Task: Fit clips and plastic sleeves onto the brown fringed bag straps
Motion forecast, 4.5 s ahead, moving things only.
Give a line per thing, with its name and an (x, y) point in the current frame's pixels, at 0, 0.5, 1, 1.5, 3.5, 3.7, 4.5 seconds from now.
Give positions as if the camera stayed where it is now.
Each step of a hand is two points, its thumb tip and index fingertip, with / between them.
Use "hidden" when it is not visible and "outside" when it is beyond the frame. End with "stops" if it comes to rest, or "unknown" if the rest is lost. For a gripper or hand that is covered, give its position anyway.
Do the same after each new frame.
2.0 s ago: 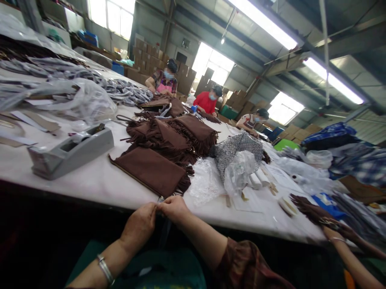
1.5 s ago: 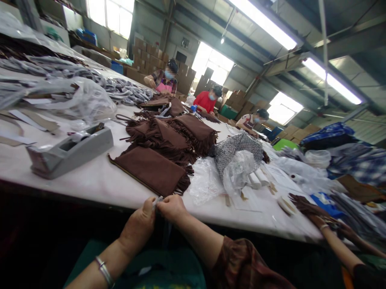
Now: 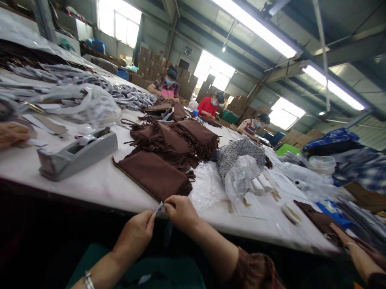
brown fringed bag: (154, 174) (153, 172) (154, 174) (157, 173) (277, 148) stops
small gray tape dispenser: hidden hidden hidden hidden (241, 188) (241, 188) (251, 190)
crumpled clear plastic bag: (241, 177) (241, 177) (241, 177) (241, 177) (241, 177) (241, 177) (243, 163)
left hand: (154, 214)/(154, 226) (152, 215)/(155, 220) (156, 207)/(150, 217) (152, 210)/(151, 216) unknown
right hand: (164, 208)/(160, 209) (154, 210)/(154, 210) stops

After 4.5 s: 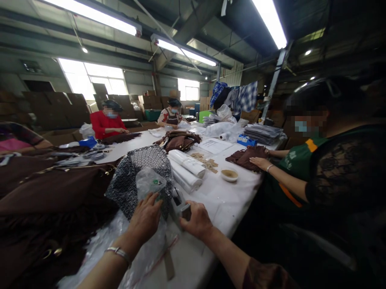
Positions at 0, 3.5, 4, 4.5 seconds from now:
small gray tape dispenser: (182, 210) (149, 282) stops
crumpled clear plastic bag: (151, 189) (123, 221) stops

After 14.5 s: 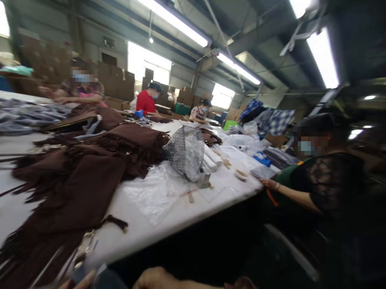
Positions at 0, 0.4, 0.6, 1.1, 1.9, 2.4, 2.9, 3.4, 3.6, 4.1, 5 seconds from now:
brown strap with metal clip: hidden hidden hidden (90, 264) (84, 271) (78, 280) outside (81, 276) (80, 279) (86, 281) (98, 272)
clear plastic sleeve: hidden hidden hidden (115, 276) outside outside outside outside outside outside outside
right hand: outside (214, 186)/(213, 184) (212, 184)/(212, 184) (214, 184)/(215, 181) (97, 271)/(103, 273) (89, 285)/outside (108, 284)/(110, 286) outside outside outside (99, 272)/(107, 279)

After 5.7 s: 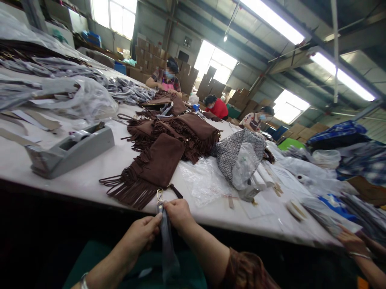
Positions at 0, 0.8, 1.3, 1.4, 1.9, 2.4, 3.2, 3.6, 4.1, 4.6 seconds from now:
brown strap with metal clip: (161, 212) (161, 213) (162, 212) (161, 214) (158, 219) (148, 218) (143, 227) (143, 229) (152, 221) (158, 217)
clear plastic sleeve: (168, 242) (159, 230) (157, 226) (157, 228) (154, 236) (139, 242) (140, 235) (132, 251) (146, 233) (152, 229)
left hand: (165, 213)/(159, 227) (162, 205)/(157, 218) (167, 210)/(161, 220) (167, 212)/(161, 222) (168, 215)/(162, 224) (160, 218)/(151, 230) (159, 224)/(150, 236) (150, 221)/(149, 228) (159, 222)/(152, 230) (165, 218)/(159, 223)
right hand: (164, 202)/(167, 214) (161, 219)/(162, 233) (157, 226)/(156, 236) (155, 235)/(155, 246) (149, 251)/(149, 260) (156, 220)/(150, 215) (150, 222)/(146, 223) (150, 223)/(147, 221) (191, 217)/(183, 213) (189, 223)/(183, 220)

